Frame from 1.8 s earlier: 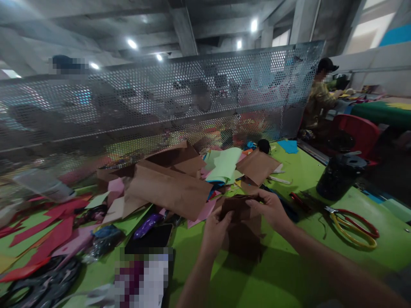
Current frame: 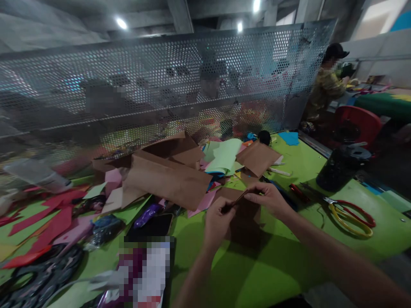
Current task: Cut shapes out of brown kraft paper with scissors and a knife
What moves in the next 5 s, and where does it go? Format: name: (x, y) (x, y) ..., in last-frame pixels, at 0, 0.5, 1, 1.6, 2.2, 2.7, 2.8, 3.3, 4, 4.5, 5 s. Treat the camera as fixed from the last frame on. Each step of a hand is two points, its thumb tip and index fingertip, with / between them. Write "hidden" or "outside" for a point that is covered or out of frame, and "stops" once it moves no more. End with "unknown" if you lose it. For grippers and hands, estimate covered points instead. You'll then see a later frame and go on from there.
small folded brown paper piece: (241, 207) (246, 207) (247, 214) (232, 198) (234, 202) (232, 199) (231, 198) (226, 193) (237, 201) stops
red and yellow handled scissors: (344, 212) (344, 212) (344, 212) (344, 212) (344, 212) (344, 212) (344, 212) (344, 212) (354, 207) (299, 227) (280, 238)
left hand: (235, 206)/(234, 209) (237, 203)/(237, 203) (243, 208)/(243, 209) (224, 197)/(226, 194) (224, 198)/(225, 195) (225, 198)/(227, 195) (224, 199)/(226, 198) (217, 196)/(215, 204) (229, 200)/(230, 194) (230, 202)/(235, 198) (230, 202)/(235, 196)
right hand: (244, 196)/(244, 195) (249, 189)/(253, 191) (244, 198)/(246, 200) (238, 204)/(239, 199) (240, 203)/(242, 202) (239, 201)/(241, 200) (237, 202)/(240, 200) (246, 197)/(248, 195) (353, 217)/(343, 196) (292, 241)/(273, 204) (272, 253)/(258, 208)

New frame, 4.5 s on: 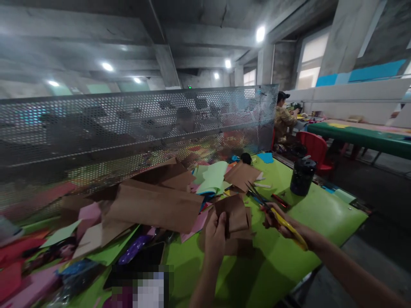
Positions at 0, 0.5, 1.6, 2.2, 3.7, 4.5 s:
small folded brown paper piece: (231, 214) (231, 214) (234, 216) (238, 221) (239, 223) (254, 218)
red and yellow handled scissors: (277, 217) (267, 229) (269, 226) (276, 226) (294, 212) (318, 207)
left hand: (225, 211)/(228, 210) (225, 211)/(228, 208) (227, 211)/(231, 207) (231, 215)/(236, 213) (234, 215)/(235, 222) (250, 223)/(248, 220)
right hand: (275, 230)/(259, 209) (263, 244)/(248, 215) (260, 233)/(257, 226) (270, 237)/(264, 224) (285, 214)/(284, 207) (260, 222)/(262, 218)

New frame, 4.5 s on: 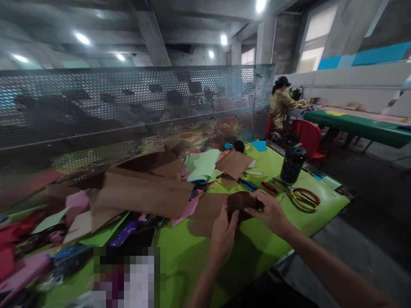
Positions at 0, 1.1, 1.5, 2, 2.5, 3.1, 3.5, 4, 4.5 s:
small folded brown paper piece: (241, 205) (255, 226) (252, 220) (227, 203) (221, 202) (227, 207) (227, 221) (223, 211) (221, 210)
red and yellow handled scissors: (300, 196) (300, 196) (300, 196) (293, 192) (304, 192) (249, 197) (240, 206) (239, 198) (256, 197)
left hand: (237, 210)/(236, 207) (224, 216)/(233, 213) (244, 221)/(244, 222) (223, 206)/(223, 206) (216, 206)/(217, 205) (222, 209)/(223, 206) (225, 211)/(225, 207) (224, 209)/(223, 200) (222, 209)/(218, 197)
right hand: (246, 209)/(249, 205) (264, 214)/(270, 219) (265, 201)/(256, 196) (297, 196)/(291, 188) (304, 197)/(298, 184) (246, 196)/(243, 190) (235, 217)/(235, 202) (233, 203)/(237, 192) (247, 197)/(246, 189)

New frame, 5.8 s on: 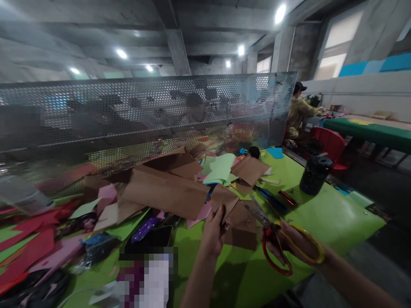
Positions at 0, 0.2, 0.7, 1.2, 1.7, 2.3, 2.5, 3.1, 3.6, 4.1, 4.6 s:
small folded brown paper piece: (224, 200) (225, 200) (227, 202) (225, 201) (226, 202) (230, 204) (228, 204) (245, 215) (253, 234) (257, 234) (257, 236)
red and yellow handled scissors: (280, 238) (281, 237) (281, 237) (280, 238) (279, 240) (280, 236) (295, 232) (316, 207) (321, 209) stops
left hand: (226, 206)/(223, 211) (226, 206)/(223, 210) (230, 207)/(226, 209) (228, 206)/(224, 211) (228, 206)/(225, 209) (232, 208)/(229, 210) (231, 208)/(228, 208) (245, 218)/(241, 219) (250, 224)/(251, 232) (250, 228)/(253, 226) (245, 226)/(248, 227)
right hand: (280, 220)/(262, 242) (279, 221)/(262, 241) (281, 220)/(262, 241) (278, 223)/(261, 245) (276, 226)/(263, 249) (277, 223)/(261, 242) (286, 231)/(278, 231) (315, 209)/(310, 200) (268, 229)/(265, 228) (267, 221)/(265, 218) (266, 222)/(268, 223)

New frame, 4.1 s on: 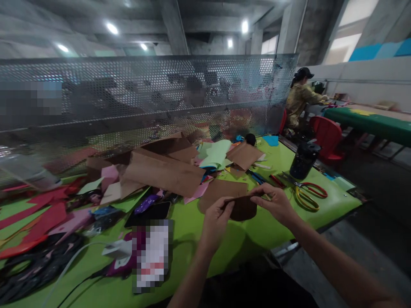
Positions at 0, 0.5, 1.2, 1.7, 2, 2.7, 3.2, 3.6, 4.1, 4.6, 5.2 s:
small folded brown paper piece: (241, 208) (241, 210) (234, 211) (225, 210) (213, 206) (208, 213) (217, 217) (224, 221) (227, 224) (233, 220) (222, 220)
creased brown kraft paper sheet: (222, 191) (222, 191) (222, 191) (222, 191) (222, 191) (225, 194) (215, 143) (209, 156) stops
blue utility knife: (258, 178) (258, 178) (258, 178) (258, 178) (258, 178) (258, 178) (258, 178) (258, 178) (258, 178) (258, 177) (271, 172)
left hand: (235, 202)/(239, 202) (231, 201)/(234, 202) (222, 202)/(225, 203) (215, 200)/(217, 202) (202, 201)/(202, 201) (194, 209)/(195, 210) (204, 209)/(206, 213) (212, 210)/(215, 214) (220, 207)/(223, 204) (229, 226)/(234, 214) (221, 232)/(228, 215)
right hand: (251, 198)/(250, 196) (250, 198)/(252, 200) (239, 209)/(242, 209) (236, 215)/(244, 223) (238, 218)/(237, 209) (244, 207)/(238, 209) (236, 148)/(232, 145) (222, 199)/(219, 198) (234, 213)/(230, 209) (258, 195)/(256, 192) (278, 183)/(272, 174)

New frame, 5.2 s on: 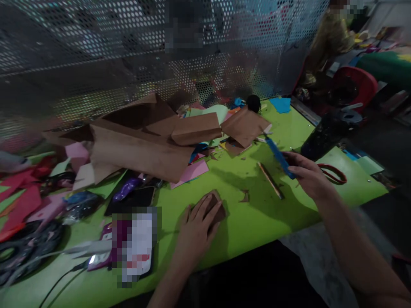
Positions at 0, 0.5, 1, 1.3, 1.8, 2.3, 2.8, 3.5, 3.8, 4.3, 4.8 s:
blue utility knife: (279, 156) (261, 203) (256, 203) (256, 213) (258, 215) (257, 216) (258, 214) (254, 213) (254, 213) (256, 212) (258, 211)
left hand: (213, 220)/(221, 202) (215, 223)/(222, 205) (219, 226)/(222, 205) (220, 228)/(224, 206) (219, 228)/(224, 206) (219, 229)/(224, 207) (220, 229)/(225, 206) (223, 232)/(227, 208) (224, 233)/(227, 208) (226, 236)/(229, 209) (228, 239)/(230, 210)
right hand: (285, 169)/(279, 156) (268, 213)/(257, 197) (266, 211)/(253, 200) (264, 213)/(251, 206) (263, 222)/(249, 208) (262, 223)/(247, 208) (262, 223)/(247, 208) (259, 218)/(245, 208) stops

